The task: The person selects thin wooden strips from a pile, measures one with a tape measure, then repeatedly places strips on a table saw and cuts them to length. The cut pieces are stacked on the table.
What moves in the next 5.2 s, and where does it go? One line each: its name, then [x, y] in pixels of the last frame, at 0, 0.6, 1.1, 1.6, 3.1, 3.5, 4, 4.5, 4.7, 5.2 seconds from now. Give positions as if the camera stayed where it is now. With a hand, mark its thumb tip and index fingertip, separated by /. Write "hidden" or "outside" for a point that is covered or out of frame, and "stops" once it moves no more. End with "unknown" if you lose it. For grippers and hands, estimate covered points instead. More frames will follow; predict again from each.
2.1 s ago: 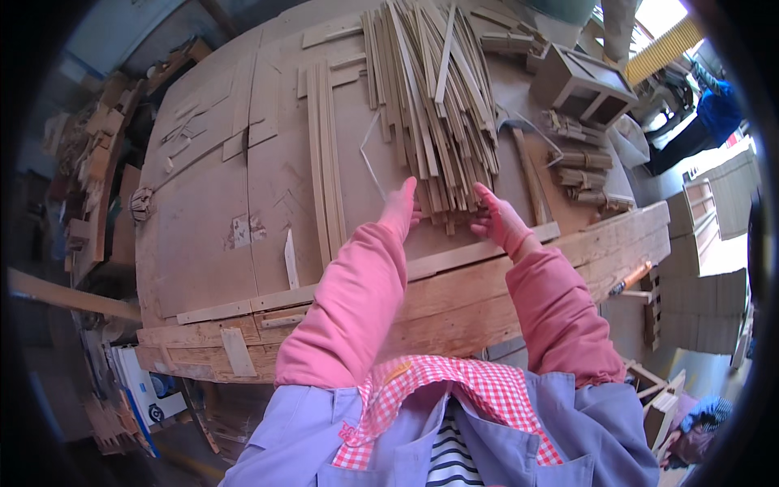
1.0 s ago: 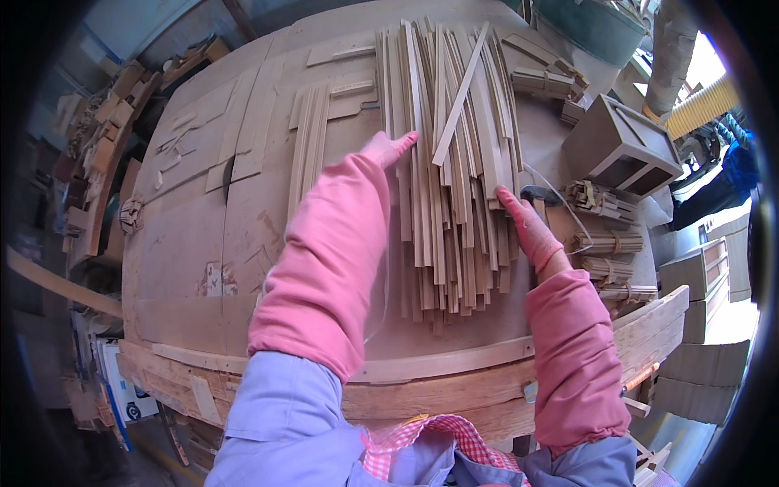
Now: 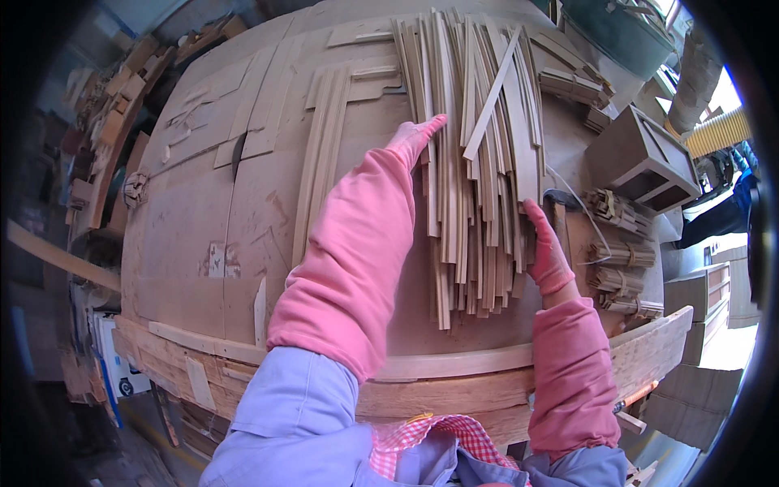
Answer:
large pile of thin wooden strips: [477, 156] [489, 155] [488, 153] [490, 156] [476, 125] stops
handful of thin wooden strips: hidden hidden hidden [454, 182] [441, 168] [428, 165] [447, 217] [477, 280] [494, 279] [517, 122]
white tying string: [394, 302] [394, 302] [394, 302] [394, 302] [394, 302] [394, 302] [384, 403] [411, 218] [433, 266] [437, 142]
left hand: [448, 114]/[430, 127] [479, 134]/[452, 123] [467, 113]/[440, 104] [423, 156]/[422, 157] [399, 242]/[404, 237] [420, 215]/[421, 239] [398, 230]/[407, 250] [498, 318]/[510, 329] [505, 379]/[512, 381] [438, 176]/[420, 164]
right hand: [531, 204]/[512, 203] [536, 216]/[523, 209] [516, 185]/[516, 182] [512, 261]/[532, 231] [440, 298]/[458, 300] [417, 250]/[400, 254] [427, 346]/[437, 319] [466, 464]/[478, 434] [458, 470]/[472, 449] [493, 234]/[504, 222]

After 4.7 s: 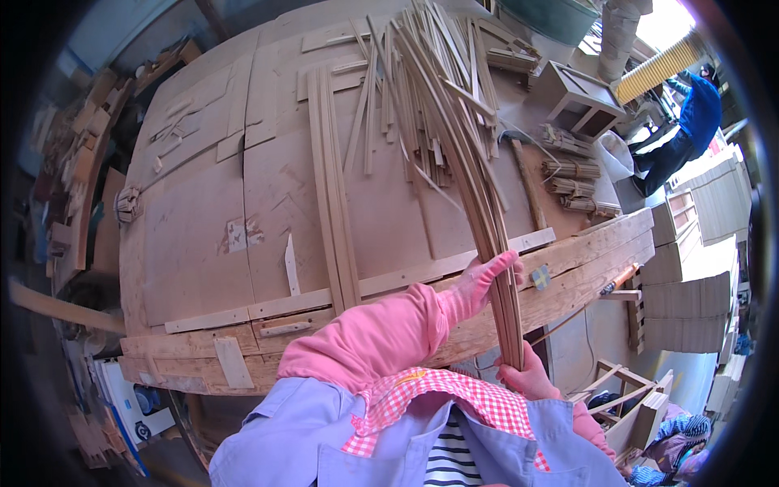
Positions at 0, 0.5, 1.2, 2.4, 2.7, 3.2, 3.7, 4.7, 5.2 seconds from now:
handful of thin wooden strips: [477, 189] [468, 86] hidden hidden hidden hidden hidden hidden hidden
bundle of long wooden strips: [331, 183] [331, 183] [331, 183] [322, 205] [318, 205] [311, 206] [331, 228] [331, 228] [340, 217]
small metal tape measure: [540, 276] [540, 276] [540, 276] [540, 276] [540, 276] [540, 276] [538, 275] [521, 211] [451, 339]
white tying string: [432, 185] [421, 100] [357, 162] stops
left hand: [509, 252]/[515, 260] [425, 122]/[405, 123] [396, 120]/[390, 107] [326, 284]/[301, 268] [314, 275]/[296, 266] [304, 274]/[288, 265] [328, 270]/[309, 263] [332, 259]/[319, 249] [424, 347]/[425, 334]
right hand: [499, 366]/[503, 345] [468, 158]/[473, 152] [476, 121]/[488, 124] [416, 263]/[414, 235] [428, 290]/[422, 270] [448, 344]/[437, 330] [537, 288]/[539, 265] [514, 224]/[512, 215] [444, 343]/[431, 335]

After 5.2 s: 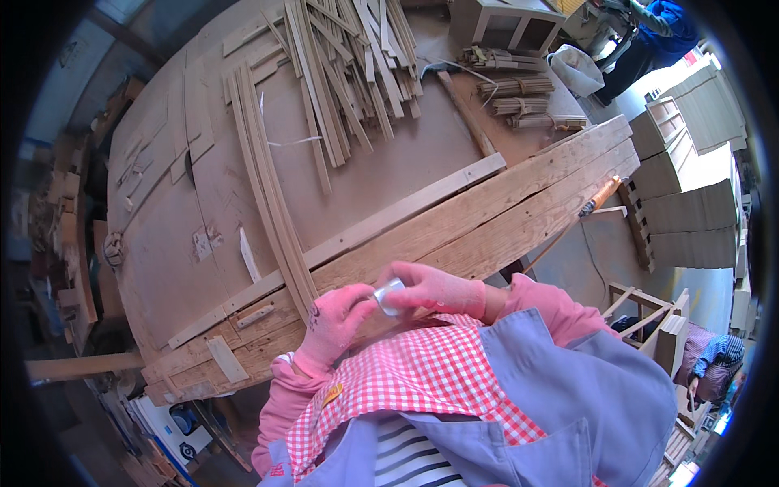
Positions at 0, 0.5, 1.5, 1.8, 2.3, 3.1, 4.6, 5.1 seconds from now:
single long wooden strip: hidden hidden [243, 205] [245, 215] [218, 214] [204, 234] [146, 367] [151, 440]
small metal tape measure: [391, 296] [387, 294] [445, 273] [409, 281] [375, 295] [232, 272] [172, 419] [213, 435]
left hand: [372, 308]/[371, 294] [376, 292]/[376, 296] [251, 232]/[256, 241] [257, 250]/[253, 254] [255, 317]/[256, 318] [268, 393]/[281, 381] [197, 406]/[209, 387] [138, 448]/[130, 425]
right hand: [384, 301]/[377, 294] [390, 308]/[374, 278] [438, 240]/[418, 244] [403, 244]/[383, 249] [366, 252]/[346, 258] [221, 227]/[208, 236] [152, 383]/[160, 394] [204, 414]/[218, 419]

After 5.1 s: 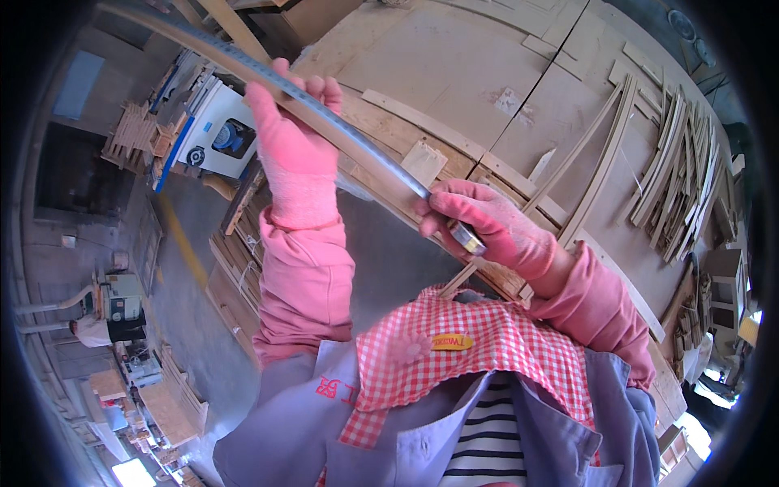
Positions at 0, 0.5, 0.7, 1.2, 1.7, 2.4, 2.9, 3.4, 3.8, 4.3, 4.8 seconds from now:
bundle of long wooden strips: [600, 170] [600, 170] [600, 170] [600, 170] [600, 170] [600, 170] [600, 170] [600, 170] [596, 194] stops
single long wooden strip: [298, 110] [330, 139] [341, 140] [360, 149] [363, 152] [562, 125] [560, 139] [577, 179] [574, 181] [568, 176] [545, 185]
small metal tape measure: [466, 237] [533, 258] [537, 255] [543, 253] [550, 270] [621, 333] [663, 347] [669, 325] stops
left hand: [245, 90]/[282, 66] [211, 100]/[240, 75] [217, 100]/[247, 72] [235, 97]/[259, 80] [239, 80]/[264, 64] [514, 179]/[505, 180] [510, 198]/[502, 190] [553, 229]/[538, 211] [549, 222]/[546, 226] [551, 207]/[546, 218] [496, 241]/[496, 252]
right hand: [440, 197]/[421, 214] [510, 227]/[498, 242] [514, 225]/[502, 240] [525, 227]/[508, 237] [523, 244]/[509, 257] [637, 307]/[610, 304] [673, 338]/[672, 335] [616, 257]/[614, 250] [579, 230]/[570, 232] [579, 219]/[568, 222] [582, 216]/[572, 217]

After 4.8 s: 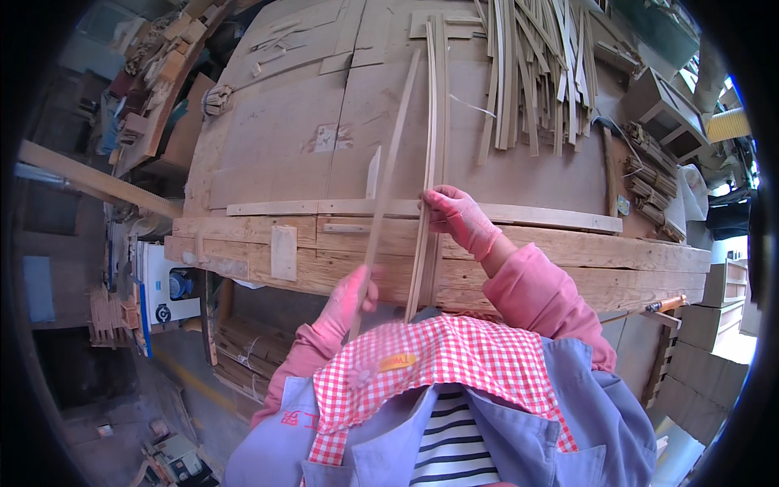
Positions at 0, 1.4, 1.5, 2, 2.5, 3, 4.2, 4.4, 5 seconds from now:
bundle of long wooden strips: [433, 164] [369, 159] [369, 162] [369, 157] [391, 156] [393, 160] [393, 149] [399, 147] [393, 153]
left hand: [366, 268]/[382, 272] [344, 235]/[350, 234] [345, 238]/[353, 240] [357, 188]/[372, 196] [382, 184]/[393, 193] [381, 189]/[395, 202] [385, 184]/[393, 195] [393, 191]/[398, 201] [384, 185]/[395, 195]
right hand: [427, 191]/[423, 198] [361, 198]/[361, 202] [358, 200]/[359, 204] [442, 211]/[461, 202] [434, 196]/[428, 193] [396, 209]/[402, 205] [418, 184]/[428, 189] [392, 178]/[400, 180] [445, 262]/[463, 250]

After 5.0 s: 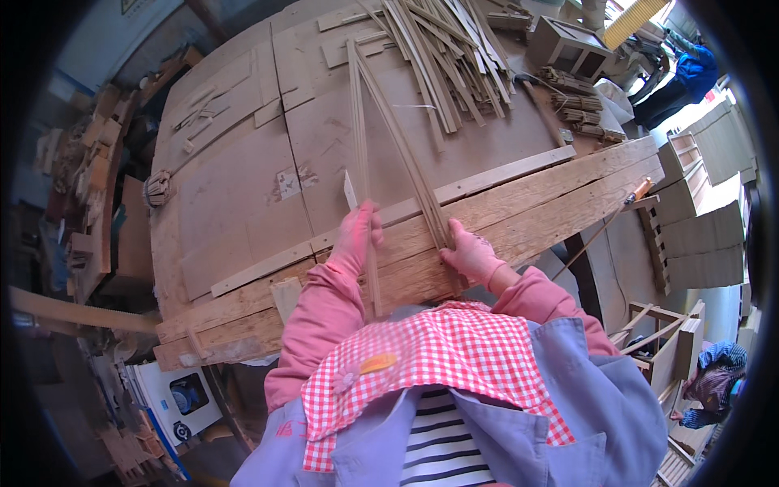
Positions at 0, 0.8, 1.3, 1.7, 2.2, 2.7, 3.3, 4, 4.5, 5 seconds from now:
bundle of long wooden strips: [363, 170] [376, 172] [377, 166] [391, 170] [334, 147] [359, 99] [312, 113] [214, 261] [231, 256] [260, 254]
left hand: [368, 201]/[377, 209] [388, 196]/[391, 205] [385, 190]/[393, 199] [398, 182]/[400, 191] [357, 166]/[357, 164] [380, 197]/[366, 165] [331, 121]/[321, 105] [212, 250]/[220, 249] [255, 249]/[249, 237] [257, 264]/[253, 254]
right hand: [448, 248]/[457, 232] [393, 265]/[405, 247] [452, 245]/[445, 231] [415, 271]/[414, 248] [398, 166]/[392, 149] [326, 135]/[305, 134] [323, 226]/[299, 208] [274, 242]/[263, 230] [282, 235]/[274, 227] [276, 250]/[273, 241]

